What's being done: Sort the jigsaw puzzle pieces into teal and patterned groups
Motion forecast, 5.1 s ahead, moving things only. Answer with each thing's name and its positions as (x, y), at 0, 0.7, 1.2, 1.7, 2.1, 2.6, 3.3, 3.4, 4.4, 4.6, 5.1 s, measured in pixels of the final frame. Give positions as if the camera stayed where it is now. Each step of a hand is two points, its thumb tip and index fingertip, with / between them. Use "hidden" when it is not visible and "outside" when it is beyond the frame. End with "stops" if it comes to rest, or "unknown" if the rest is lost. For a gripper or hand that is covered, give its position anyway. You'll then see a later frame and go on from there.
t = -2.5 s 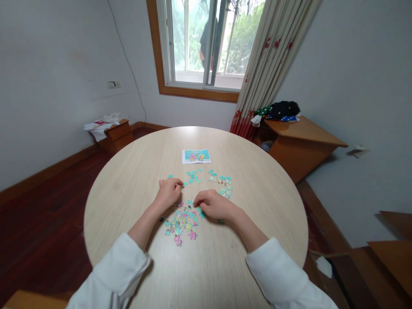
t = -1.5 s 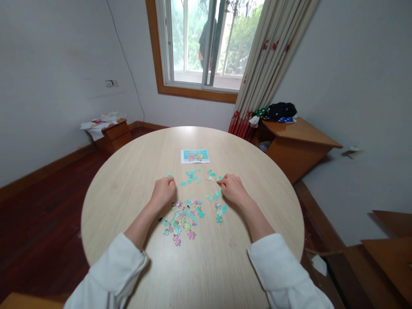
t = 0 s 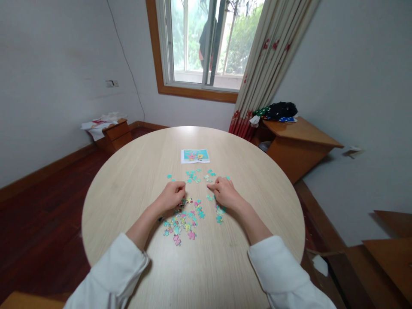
teal puzzle piece: (219, 219) (219, 219) (219, 219) (219, 219) (219, 219) (219, 219) (219, 219) (219, 220) (224, 209) stops
left hand: (182, 192)/(181, 197) (190, 200)/(186, 207) (185, 195)/(185, 200) (189, 198)/(184, 204) (186, 198)/(184, 201) (194, 208)/(189, 214) (190, 205)/(188, 210) (190, 205)/(188, 210) (181, 190)/(179, 194) (176, 185)/(175, 189) (173, 184)/(171, 189)
right hand: (215, 189)/(208, 190) (234, 181)/(227, 182) (218, 187)/(210, 188) (218, 193)/(210, 179) (214, 206)/(208, 180) (214, 211)/(208, 177) (216, 212)/(211, 174) (221, 221)/(210, 179) (211, 194)/(212, 168) (228, 179)/(226, 169) (233, 182)/(230, 181)

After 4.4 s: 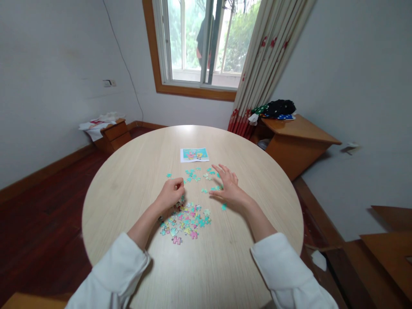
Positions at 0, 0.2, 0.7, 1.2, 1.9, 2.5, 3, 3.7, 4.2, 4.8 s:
left hand: (181, 189)/(179, 192) (176, 184)/(175, 188) (172, 182)/(171, 188) (172, 182)/(170, 187) (171, 182)/(171, 187) (191, 191)/(200, 187) (191, 192)/(197, 189) (191, 191)/(195, 191) (174, 182)/(177, 187) (176, 183)/(179, 189)
right hand: (211, 192)/(212, 166) (228, 177)/(226, 167) (233, 180)/(230, 179) (223, 195)/(230, 187) (204, 176)/(199, 167) (204, 179)/(196, 173) (204, 182)/(196, 175) (205, 182)/(197, 175) (195, 188)/(186, 188) (192, 186)/(184, 182)

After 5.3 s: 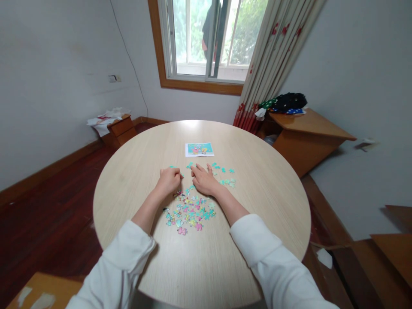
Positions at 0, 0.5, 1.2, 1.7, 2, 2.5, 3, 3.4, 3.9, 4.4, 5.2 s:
left hand: (178, 175)/(182, 181) (175, 173)/(181, 177) (173, 174)/(175, 179) (174, 175)/(176, 180) (173, 175)/(176, 180) (169, 174)/(171, 176) (187, 185)/(192, 188) (176, 173)/(181, 172) (170, 171)/(170, 169) (167, 170)/(160, 172) (164, 166)/(159, 171)
right hand: (195, 178)/(190, 177) (199, 177)/(195, 182) (232, 175)/(227, 177) (224, 182)/(223, 180) (216, 185)/(217, 182) (214, 178)/(215, 179) (210, 181)/(211, 184) (211, 181)/(212, 184) (216, 178)/(211, 179) (227, 173)/(226, 174) (240, 169)/(240, 171)

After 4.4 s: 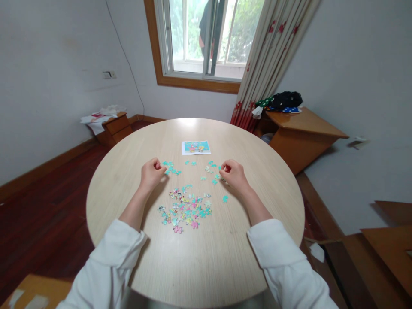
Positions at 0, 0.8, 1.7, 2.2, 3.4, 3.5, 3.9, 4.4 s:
left hand: (163, 168)/(156, 170) (159, 164)/(154, 169) (159, 165)/(156, 168) (161, 167)/(155, 170) (169, 167)/(165, 170) (169, 167)/(166, 169) (169, 165)/(170, 164) (167, 163)/(169, 161)
right hand: (224, 171)/(222, 171) (236, 167)/(236, 168) (227, 176)/(228, 177) (223, 180)/(225, 181) (214, 173)/(219, 177) (212, 176)/(218, 178) (209, 179)/(217, 181) (204, 181)/(201, 180)

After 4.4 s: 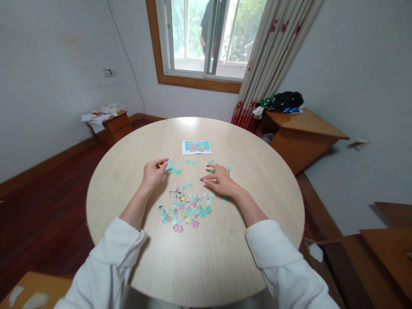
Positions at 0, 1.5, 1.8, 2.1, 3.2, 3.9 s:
group of teal puzzle pieces: (210, 167) (211, 170) (210, 169) (206, 169) (180, 165) (182, 165)
left hand: (167, 163)/(169, 160) (164, 169)/(164, 161) (168, 173)/(171, 162) (170, 173)/(173, 162) (165, 167)/(166, 159) (171, 170)/(170, 160)
right hand: (204, 180)/(201, 180) (212, 174)/(219, 162) (205, 173)/(211, 162) (201, 173)/(205, 161) (187, 155)/(184, 148) (219, 158)/(213, 151)

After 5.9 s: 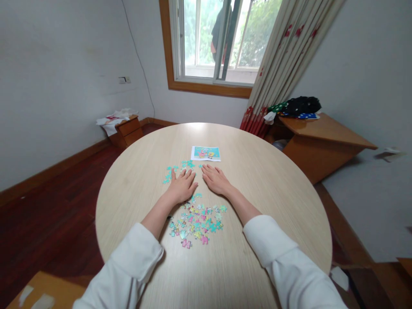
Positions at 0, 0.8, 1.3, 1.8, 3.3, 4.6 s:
pile of patterned puzzle pieces: (196, 223) (196, 223) (196, 223) (196, 223) (196, 223) (204, 212)
left hand: (196, 183)/(197, 175) (193, 180)/(192, 172) (187, 177)/(183, 168) (188, 179)/(187, 171) (175, 166)/(177, 163) (167, 163)/(174, 162)
right hand: (203, 175)/(200, 168) (201, 174)/(195, 166) (194, 167)/(192, 161) (193, 167)/(193, 161) (211, 201)/(209, 187) (177, 222)/(178, 201)

